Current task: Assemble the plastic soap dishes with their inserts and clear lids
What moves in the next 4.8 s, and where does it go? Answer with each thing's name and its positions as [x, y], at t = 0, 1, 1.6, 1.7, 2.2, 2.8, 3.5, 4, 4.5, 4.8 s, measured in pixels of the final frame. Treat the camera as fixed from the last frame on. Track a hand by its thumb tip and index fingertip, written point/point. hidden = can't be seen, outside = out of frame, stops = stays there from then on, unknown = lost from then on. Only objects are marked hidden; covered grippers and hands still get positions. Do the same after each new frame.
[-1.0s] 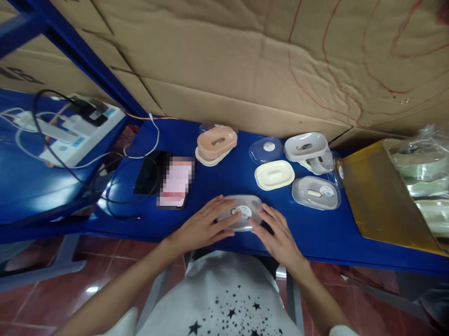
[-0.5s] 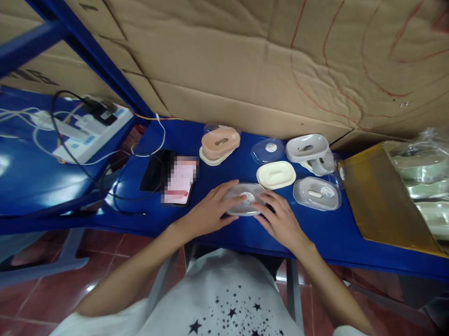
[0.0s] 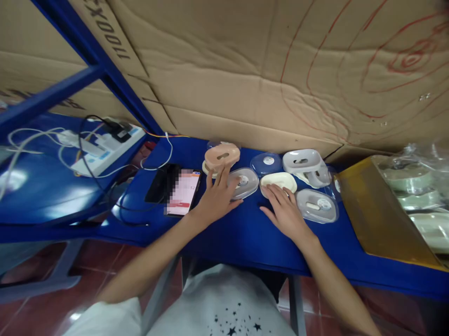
peach soap dish: [222, 155] [225, 156] [237, 149] [236, 148] [236, 148] [220, 160] [241, 212] [242, 215] stops
cream soap dish insert: [210, 170] [219, 174] [224, 157] [221, 158] [236, 227] [239, 217] hidden hidden hidden hidden
clear lid with round sticker: [216, 143] [216, 143] [216, 143] [216, 143] [216, 143] [216, 143] [216, 143] [216, 143] [238, 145] [252, 197]
left hand: [240, 199]/[241, 180] [227, 169]/[219, 145] [225, 166]/[222, 141] [222, 167]/[219, 147] [229, 248]/[230, 239] [217, 171]/[216, 167] [232, 232]/[233, 224] [228, 223]/[230, 216] [226, 144]/[227, 136] [221, 194]/[226, 194]
right hand: [262, 206]/[260, 187] [263, 207]/[260, 196] [263, 208]/[259, 196] [264, 208]/[259, 195] [254, 231]/[242, 224] [254, 220]/[246, 217] [261, 228]/[253, 216] [261, 229]/[251, 220] [269, 219]/[261, 210] [267, 227]/[273, 208]

